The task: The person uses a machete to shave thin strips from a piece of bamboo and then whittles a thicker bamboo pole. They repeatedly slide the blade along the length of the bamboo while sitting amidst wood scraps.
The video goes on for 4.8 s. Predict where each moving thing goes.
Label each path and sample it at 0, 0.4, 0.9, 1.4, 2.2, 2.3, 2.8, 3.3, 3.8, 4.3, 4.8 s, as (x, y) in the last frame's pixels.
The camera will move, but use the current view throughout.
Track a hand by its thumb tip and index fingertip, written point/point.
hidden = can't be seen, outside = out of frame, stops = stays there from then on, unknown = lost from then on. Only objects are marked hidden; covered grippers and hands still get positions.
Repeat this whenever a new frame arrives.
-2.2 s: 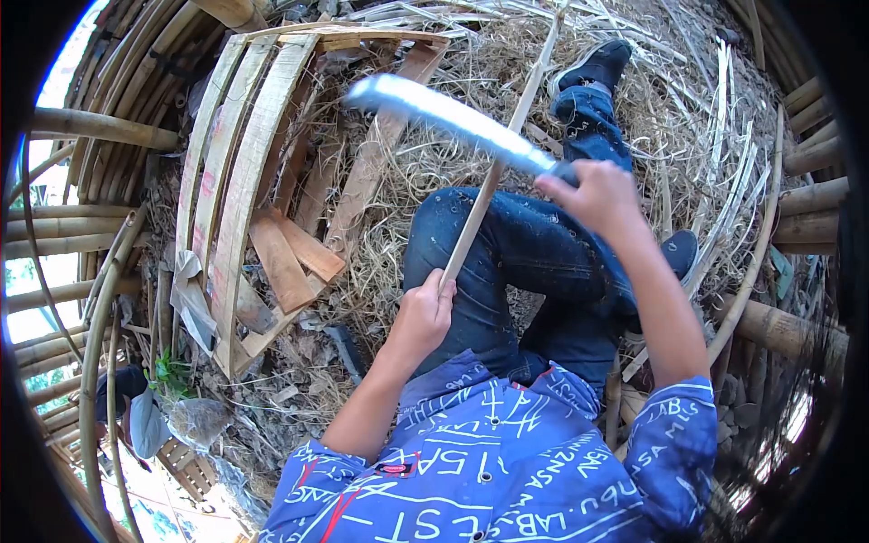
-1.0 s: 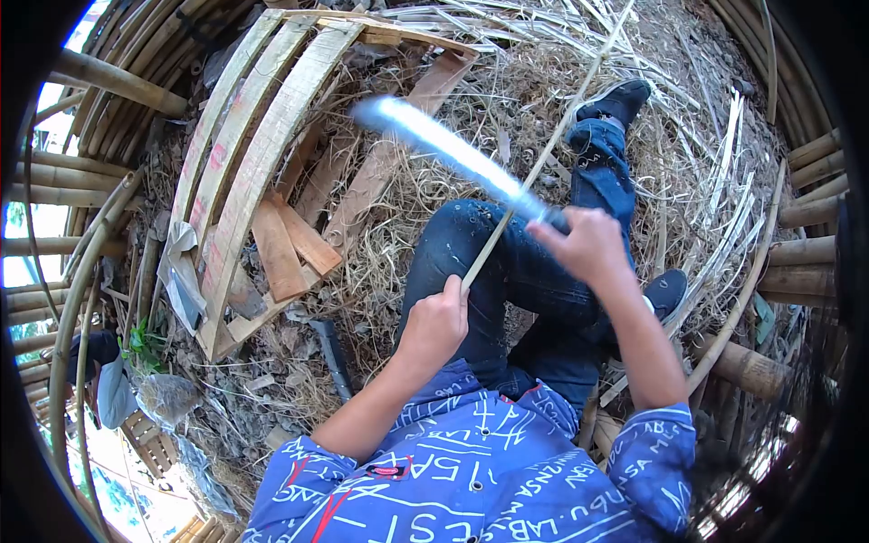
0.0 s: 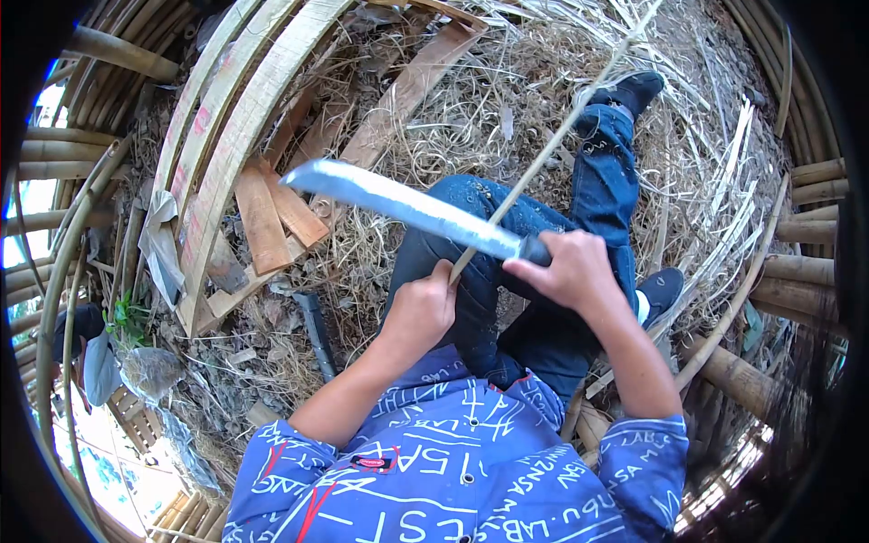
steel machete with black handle: (432, 216) (555, 90) (434, 245) (564, 126) (500, 151) (440, 224) (488, 153) (495, 160) (577, 105) (428, 226) (579, 104)
long flat bamboo strip: (557, 140) (569, 124) (568, 130) (567, 119) (566, 133) (572, 138) (563, 128) (565, 132) (572, 141) stops
right hand: (505, 263)/(551, 257) (591, 158)/(615, 191) (509, 285)/(559, 266) (605, 209)/(624, 223) (556, 221)/(578, 233) (514, 272)/(552, 264) (554, 217)/(591, 223) (554, 226)/(595, 233) (614, 171)/(636, 199) (499, 278)/(538, 271) (614, 181)/(630, 213)

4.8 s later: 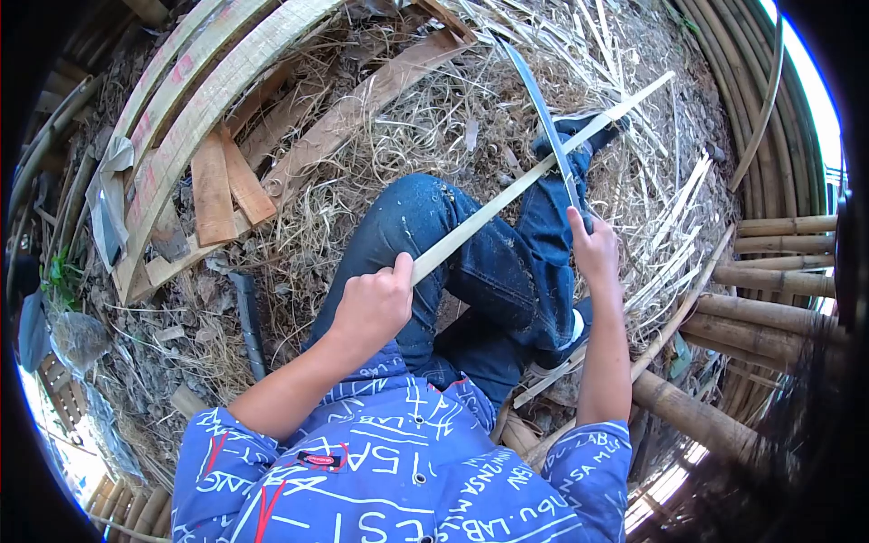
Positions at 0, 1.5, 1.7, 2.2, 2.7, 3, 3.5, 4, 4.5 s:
steel machete with black handle: (551, 130) (541, 132) (480, 152) (413, 200) (453, 161) (404, 205) (487, 155) (413, 200) (551, 141)
long flat bamboo strip: (546, 164) (544, 176) (546, 172) (544, 176) (538, 172) (522, 174) (526, 172) (516, 168) (534, 166)
left hand: (405, 276)/(398, 271) (407, 266)/(397, 269) (410, 266)/(399, 270) (410, 264)/(401, 273) (406, 265)/(398, 273) (403, 263)/(401, 274) (411, 261)/(404, 273) stops
right hand: (570, 205)/(579, 236) (558, 196)/(571, 219) (512, 228)/(528, 247) (477, 257)/(519, 255) (498, 241)/(523, 251) (468, 260)/(510, 260) (523, 234)/(541, 252) (477, 253)/(519, 257) (568, 216)/(580, 242)

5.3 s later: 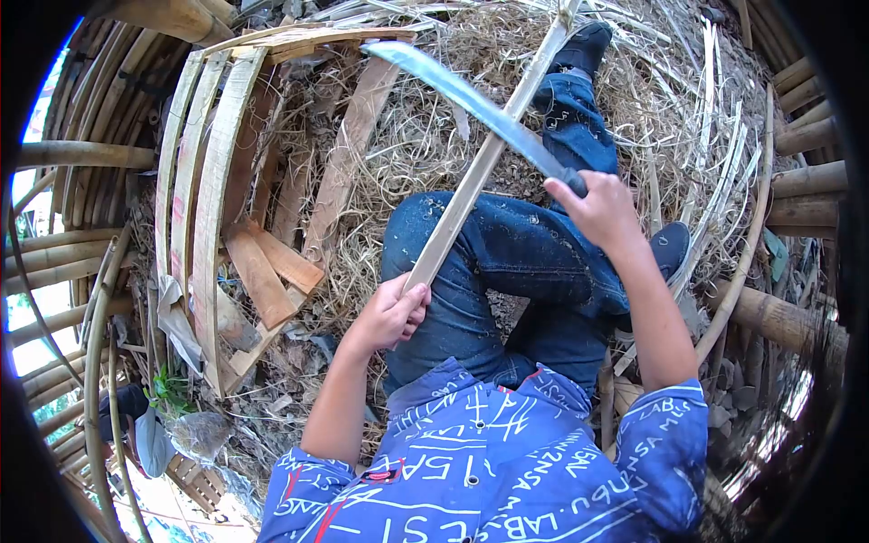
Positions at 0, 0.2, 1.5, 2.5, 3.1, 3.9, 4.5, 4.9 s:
steel machete with black handle: (486, 111) (401, 241) (431, 222) (387, 216) (575, 97) (425, 148) (389, 227) (472, 117)
right hand: (543, 184)/(575, 196) (476, 273)/(522, 254) (517, 247)/(561, 227) (467, 239)/(517, 218) (620, 169)/(643, 178) (504, 200)/(540, 196) (470, 251)/(512, 230) (541, 188)/(573, 194)

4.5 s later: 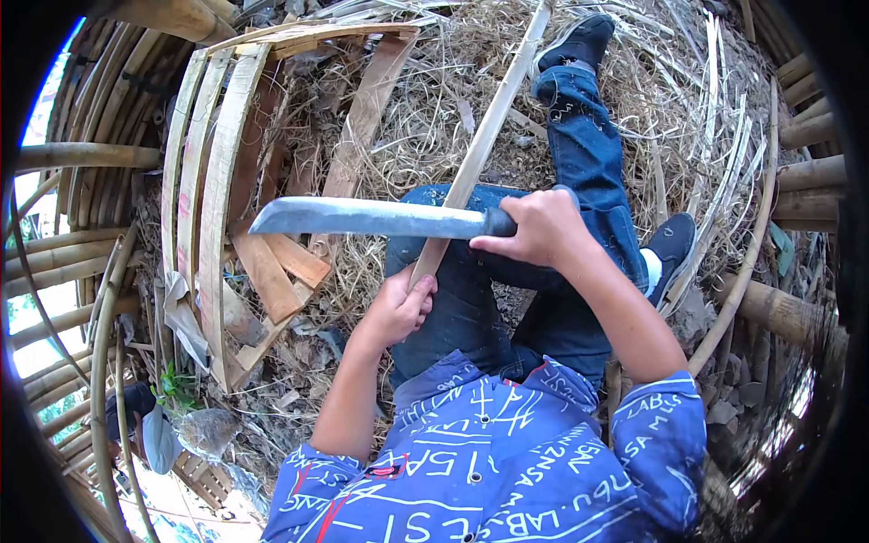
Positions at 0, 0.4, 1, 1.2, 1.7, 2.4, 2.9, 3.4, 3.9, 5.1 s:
steel machete with black handle: (394, 219) (475, 109) (476, 97) (397, 216) (472, 110) (436, 142) (488, 91) (484, 75) (409, 174) (452, 119)
long flat bamboo strip: (486, 133) (501, 122) (505, 123) (501, 133) (513, 125) (516, 120) (517, 117) (515, 107) (524, 100) (536, 100)
right hand: (475, 242)/(517, 221) (545, 179)/(578, 185) (541, 166)/(574, 177) (481, 250)/(526, 232) (541, 178)/(569, 184) (514, 204)/(548, 202) (543, 153)/(578, 169) (542, 138)/(570, 157) (496, 220)/(538, 208) (529, 175)/(572, 173)

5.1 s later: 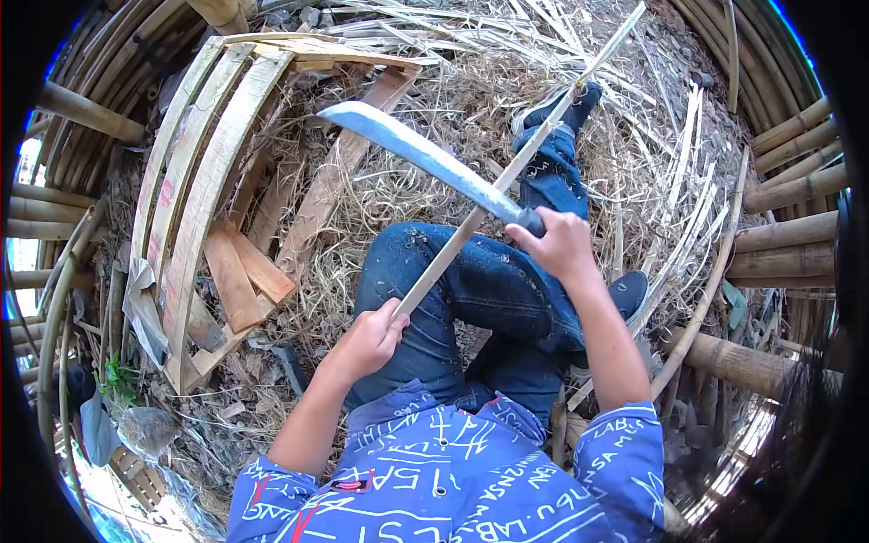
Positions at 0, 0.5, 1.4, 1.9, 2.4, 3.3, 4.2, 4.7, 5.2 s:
steel machete with black handle: (443, 164) (436, 181) (566, 94) (515, 118) (470, 160) (504, 119) (539, 99) (486, 125) (424, 206)
right hand: (504, 226)/(542, 228) (502, 241)/(539, 239) (582, 153)/(592, 186) (550, 181)/(570, 204) (521, 220)/(548, 228) (530, 187)/(545, 213) (553, 156)/(565, 183) (523, 192)/(545, 213) (486, 266)/(513, 267)

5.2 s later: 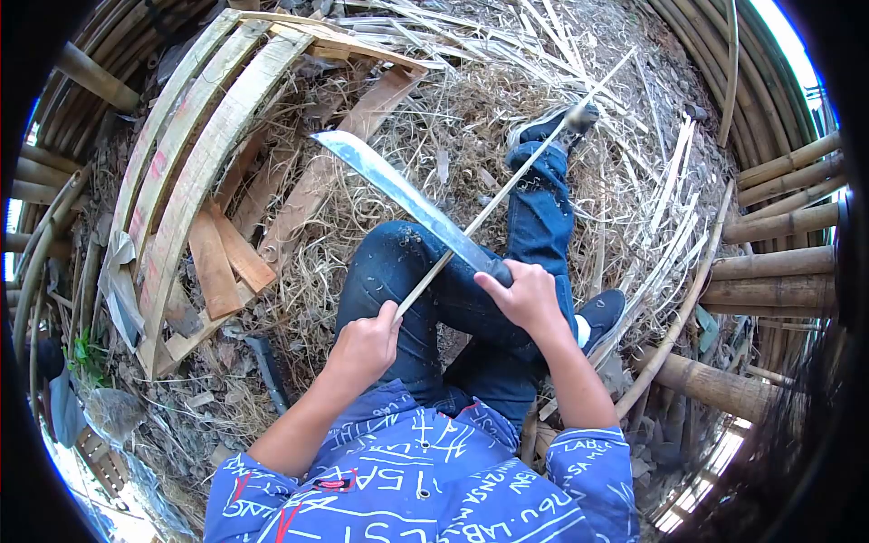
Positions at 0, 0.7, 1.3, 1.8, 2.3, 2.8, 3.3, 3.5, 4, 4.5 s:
steel machete with black handle: (421, 208) (429, 192) (391, 232) (436, 195) (502, 150) (396, 251) (497, 240) (498, 242) (465, 239) (378, 249)
long flat bamboo strip: (516, 178) (511, 185) (513, 186) (502, 191) (507, 198) (512, 189) (514, 192) (533, 213) (511, 182) (501, 192)
left hand: (398, 318)/(390, 316) (398, 319)/(391, 318) (398, 317)/(389, 316) (401, 311)/(392, 312) (404, 307)/(393, 310) (403, 324)/(392, 325) (382, 330)/(353, 310) (373, 325)/(342, 309) (379, 327)/(363, 303) (383, 317)/(362, 298)
right hand: (478, 272)/(502, 276) (486, 251)/(511, 255) (458, 289)/(491, 287) (479, 259)/(499, 274) (519, 206)/(531, 237) (456, 335)/(472, 346) (500, 339)/(495, 362) (505, 341)/(500, 361) (479, 336)/(480, 351) (435, 309)/(474, 306)

